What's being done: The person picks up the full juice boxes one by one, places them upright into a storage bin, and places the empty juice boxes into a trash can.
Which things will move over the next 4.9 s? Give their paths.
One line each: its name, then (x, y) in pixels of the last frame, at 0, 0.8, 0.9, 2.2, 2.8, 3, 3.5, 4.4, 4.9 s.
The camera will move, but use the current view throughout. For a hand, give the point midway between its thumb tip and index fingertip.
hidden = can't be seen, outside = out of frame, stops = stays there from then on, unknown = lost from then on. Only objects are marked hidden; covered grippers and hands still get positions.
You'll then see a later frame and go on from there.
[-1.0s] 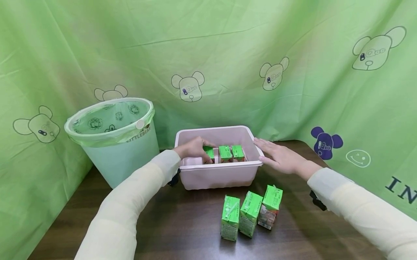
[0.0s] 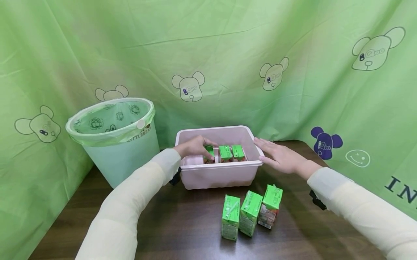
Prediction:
left hand: (227, 153) (226, 150) (225, 149) (189, 140) (140, 128) (127, 127) (106, 129) stops
right hand: (268, 149) (267, 148) (267, 148) (269, 148) (277, 152) (280, 154) (286, 164) (284, 189) (281, 195)

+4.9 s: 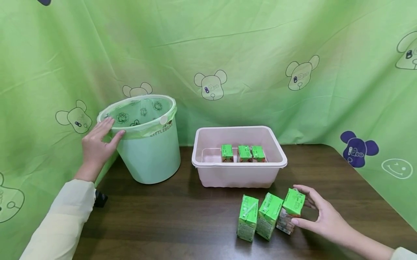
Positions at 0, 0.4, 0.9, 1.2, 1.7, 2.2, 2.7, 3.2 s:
green juice box: (291, 211) (292, 210) (299, 197) (303, 184) (295, 156) (271, 141) (245, 126) (211, 116)
right hand: (303, 202) (304, 201) (312, 189) (319, 176) (312, 149) (289, 133) (261, 120) (224, 109)

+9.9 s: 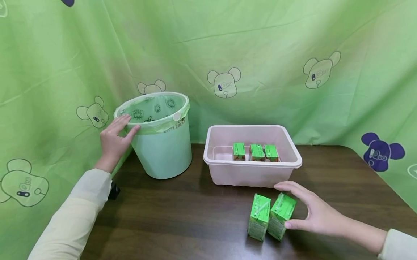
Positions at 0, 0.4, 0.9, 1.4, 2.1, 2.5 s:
green juice box with straw: (281, 217) (281, 217) (281, 217) (286, 203) (282, 164) (251, 134)
right hand: (290, 205) (288, 208) (289, 208) (293, 194) (294, 158) (262, 128)

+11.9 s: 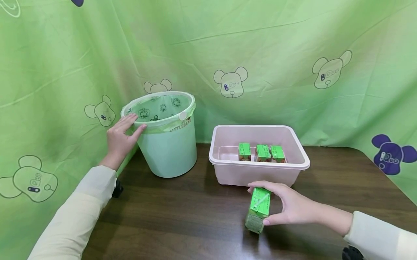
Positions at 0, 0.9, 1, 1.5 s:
green juice box with straw: (258, 210) (236, 168) (233, 162) (215, 128)
right hand: (266, 202) (247, 161) (244, 155) (227, 120)

